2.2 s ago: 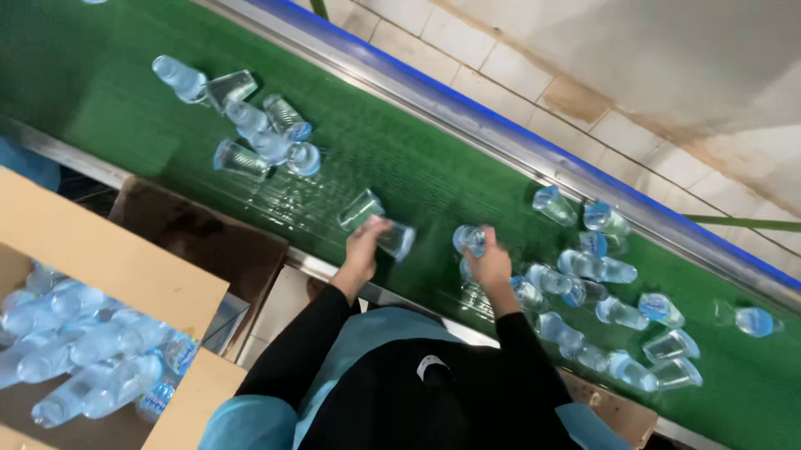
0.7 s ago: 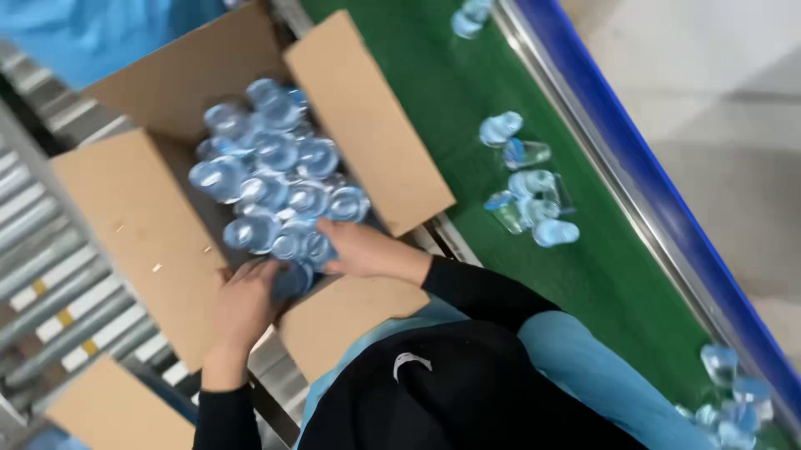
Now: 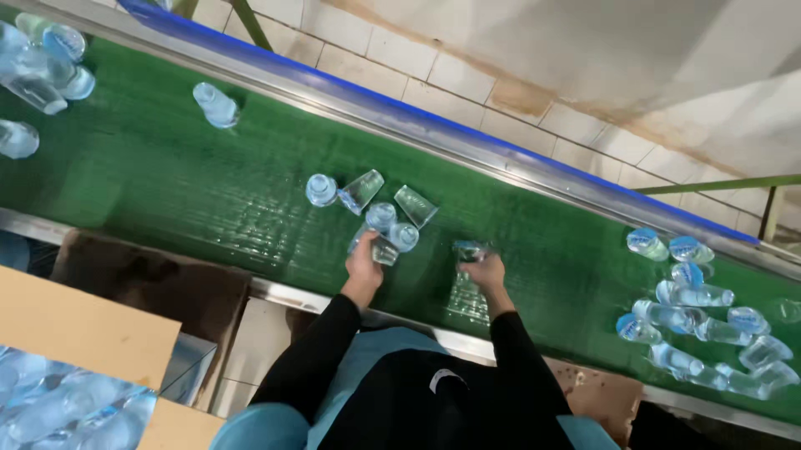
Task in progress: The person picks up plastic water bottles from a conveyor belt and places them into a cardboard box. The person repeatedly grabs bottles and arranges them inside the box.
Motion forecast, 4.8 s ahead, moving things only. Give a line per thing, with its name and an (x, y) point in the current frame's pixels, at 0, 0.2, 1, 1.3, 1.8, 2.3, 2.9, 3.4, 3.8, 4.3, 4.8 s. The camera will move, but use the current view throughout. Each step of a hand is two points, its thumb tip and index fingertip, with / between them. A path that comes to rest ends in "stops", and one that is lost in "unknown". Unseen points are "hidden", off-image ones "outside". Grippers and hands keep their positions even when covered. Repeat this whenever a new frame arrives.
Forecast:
bunch of sealed water cups: (376, 240) (393, 217) outside outside outside outside outside stops
bunch of sealed water cups: (471, 254) (476, 251) outside outside outside stops
bunch of sealed water cups: hidden hidden outside outside outside (222, 204) (160, 279) (25, 427) (31, 442) stops
bunch of sealed water cups: hidden hidden (182, 227) (182, 227) (182, 227) (437, 183) (292, 166) outside hidden hidden hidden
bunch of sealed water cups: hidden hidden hidden hidden hidden hidden hidden (244, 208) (244, 208) (394, 167) (256, 198)
bunch of sealed water cups: hidden hidden hidden hidden hidden hidden hidden (215, 217) (215, 217) (420, 216) (434, 181)
left hand: (380, 231)/(370, 245) (386, 207)/(399, 212) outside outside outside (192, 200)/(214, 189) (167, 326)/(120, 286) (78, 442)/outside (102, 347)/(33, 335) (392, 160)/(377, 163) (276, 188)/(267, 218)
right hand: (447, 270)/(472, 259) (484, 254)/(457, 257) outside outside (143, 226)/(162, 224) (432, 213)/(459, 181) (306, 137)/(309, 153) (55, 420)/outside (160, 234)/(155, 186) (413, 222)/(422, 219) (439, 174)/(448, 191)

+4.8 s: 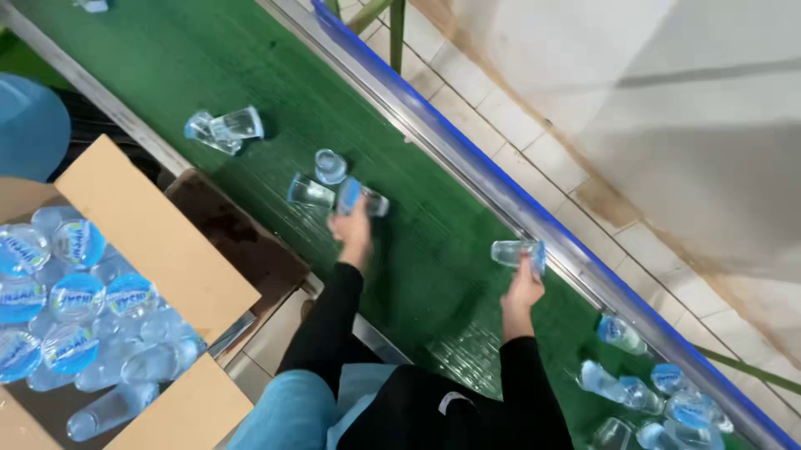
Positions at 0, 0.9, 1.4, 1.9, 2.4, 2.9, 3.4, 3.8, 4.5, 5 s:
open cardboard box of water cups: (88, 312) (88, 312) (88, 312) (94, 332) outside outside hidden hidden outside outside
bunch of sealed water cups: (358, 200) (109, 393) (109, 393) hidden hidden hidden hidden hidden hidden hidden
bunch of sealed water cups: (518, 255) (166, 344) (163, 349) hidden hidden hidden hidden hidden hidden hidden
left hand: (379, 200)/(356, 219) outside outside outside outside outside (256, 361)/(252, 293) outside outside outside
right hand: (527, 251)/(526, 269) (211, 369)/(177, 334) (172, 330)/(141, 289) (176, 265)/(189, 279) outside (98, 351)/(103, 342) unknown

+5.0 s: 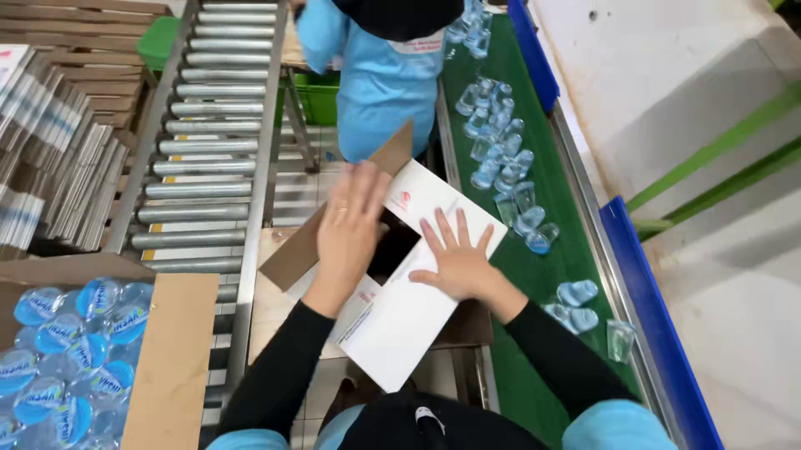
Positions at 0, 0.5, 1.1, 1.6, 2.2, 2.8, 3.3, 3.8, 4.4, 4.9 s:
white printed INSAR cardboard box: (388, 262) (432, 254) (389, 282) (367, 261) stops
bunch of sealed water cups: hidden hidden hidden hidden (537, 377) (461, 290) (367, 245) (350, 223) stops
bunch of sealed water cups: hidden hidden (595, 393) (595, 393) outside (572, 294) (394, 274) (389, 259) stops
bunch of sealed water cups: hidden hidden hidden hidden hidden hidden hidden (595, 389) (575, 389) (332, 255)
bunch of sealed water cups: hidden hidden hidden hidden hidden hidden hidden (601, 438) outside (367, 288)
left hand: (387, 236)/(389, 183) (352, 305)/(347, 286) (344, 291)/(318, 268) (363, 264)/(326, 239) (526, 391)/(538, 381) (489, 309)/(467, 293) (385, 270)/(374, 247) (588, 429)/(613, 392) (573, 423)/(555, 408) (356, 270)/(348, 257)
right hand: (407, 284)/(424, 231) (459, 301)/(428, 292) (428, 303)/(472, 250) (486, 366)/(498, 351) outside (561, 320)/(598, 286) (393, 305)/(388, 260) (587, 442)/(619, 448) outside/(576, 442) (365, 305)/(355, 287)

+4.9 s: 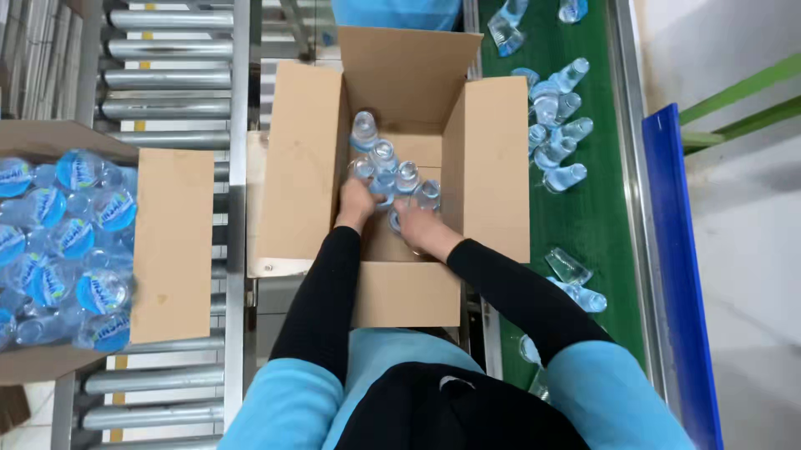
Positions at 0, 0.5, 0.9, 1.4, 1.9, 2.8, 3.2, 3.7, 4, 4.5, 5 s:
bunch of sealed water cups: (369, 179) (392, 191) (392, 191) (392, 191) hidden hidden hidden hidden hidden hidden hidden
bunch of sealed water cups: (408, 219) (438, 236) (438, 236) (438, 236) hidden hidden hidden hidden hidden hidden hidden
bunch of sealed water cups: hidden (565, 347) (570, 393) (401, 251) (400, 243) hidden hidden hidden hidden hidden hidden
bunch of sealed water cups: hidden (616, 354) (614, 404) (618, 253) (435, 143) (435, 153) (435, 153) hidden hidden hidden hidden
bunch of sealed water cups: hidden hidden hidden hidden hidden (593, 346) (617, 272) (426, 150) (426, 150) hidden hidden
bunch of sealed water cups: hidden hidden hidden hidden hidden (536, 410) (552, 353) (469, 130) (462, 181) hidden hidden
bunch of sealed water cups: hidden hidden hidden hidden hidden hidden hidden hidden hidden (549, 379) (564, 424)
bunch of sealed water cups: hidden hidden hidden hidden hidden hidden hidden hidden hidden outside (550, 346)
left hand: (396, 197)/(387, 182) (548, 342)/(567, 321) (548, 415)/(567, 410) (404, 257)/(394, 236) (416, 275)/(400, 236) (618, 340)/(600, 344) (620, 341)/(632, 293) (448, 189)/(423, 160) (423, 191)/(412, 180) (558, 429)/(571, 422) outside/(554, 436)
right hand: (405, 236)/(394, 216) (566, 352)/(604, 348) (596, 412)/(628, 397) (624, 271)/(691, 251) (419, 174)/(427, 135) (555, 417)/(561, 416) (547, 387)/(565, 368) (456, 197)/(462, 138) (515, 238)/(542, 208) outside (533, 362)/(542, 348)

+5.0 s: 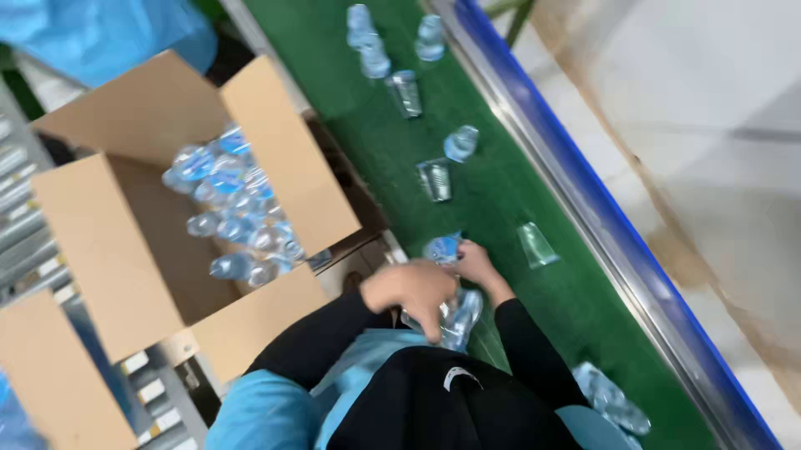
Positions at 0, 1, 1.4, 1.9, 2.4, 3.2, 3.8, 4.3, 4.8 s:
bunch of sealed water cups: (444, 312) (246, 202) hidden hidden hidden hidden hidden hidden hidden
bunch of sealed water cups: (444, 250) (285, 192) hidden hidden hidden hidden hidden hidden hidden
bunch of sealed water cups: hidden (506, 273) (506, 273) (534, 269) (321, 190) (237, 250) (248, 172) (282, 193) (233, 209)
bunch of sealed water cups: hidden (468, 238) (548, 252) (681, 391) (388, 239) (269, 240) (270, 223) (283, 225) (258, 240)
left hand: (438, 353)/(446, 327) (282, 212)/(282, 212) (502, 282)/(498, 259) (564, 276)/(519, 272) (337, 252)/(314, 209) (231, 266)/(199, 236) (195, 177)/(196, 152) (269, 233)/(254, 207) (236, 231)/(199, 195)
right hand: (433, 272)/(442, 255) (298, 236)/(280, 203) (547, 269)/(586, 238) (707, 394)/(666, 411) (390, 269)/(395, 246) (289, 258)/(292, 262) (283, 232)/(266, 239) (273, 251)/(283, 215) (288, 255)/(277, 249)

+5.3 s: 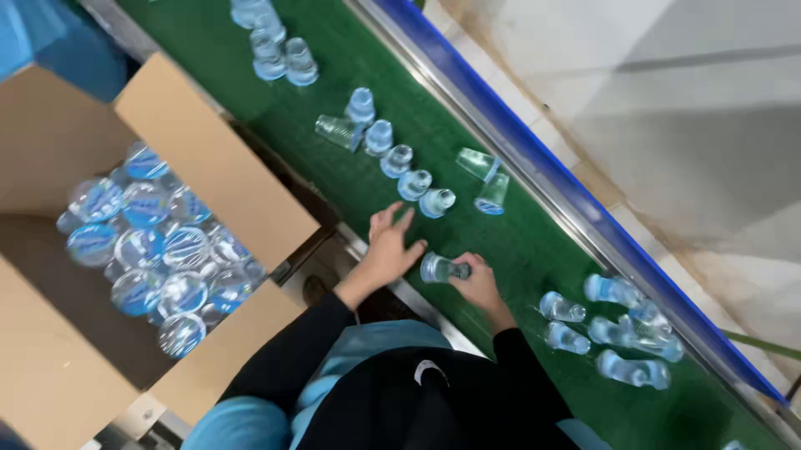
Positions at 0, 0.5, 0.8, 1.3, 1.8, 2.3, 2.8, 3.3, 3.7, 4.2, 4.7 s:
bunch of sealed water cups: (425, 194) (425, 210) (230, 236) (78, 260) (92, 274) stops
bunch of sealed water cups: (443, 269) (470, 238) (333, 173) (78, 212) (148, 218) stops
bunch of sealed water cups: hidden hidden hidden (374, 158) (374, 158) (401, 217) (170, 300) (169, 313) (169, 313) (169, 313) hidden
bunch of sealed water cups: hidden hidden hidden (382, 220) (482, 227) (446, 191) (155, 284) (219, 274) (219, 274) (219, 274) hidden
bunch of sealed water cups: hidden hidden hidden hidden hidden hidden (378, 164) (378, 164) (458, 207) (338, 322) outside
bunch of sealed water cups: hidden hidden hidden hidden hidden hidden (392, 213) (453, 217) (557, 219) (149, 154) (115, 419)
left hand: (431, 249)/(417, 211) (449, 226)/(436, 205) (262, 263)/(229, 242) (145, 260)/(86, 254) (438, 202)/(397, 174) (429, 236)/(406, 216) (210, 316)/(174, 299) (416, 220)/(386, 183) (462, 238)/(462, 210) (347, 366)/(344, 315) outside
right hand: (449, 284)/(452, 265) (456, 239)/(467, 217) (352, 168)/(367, 118) (148, 251)/(90, 209) (498, 236)/(519, 210) (453, 195)/(459, 166) (202, 273)/(171, 258) (450, 222)/(460, 200) (555, 227)/(571, 211) (234, 147)/(201, 111) (220, 406)/(142, 379)

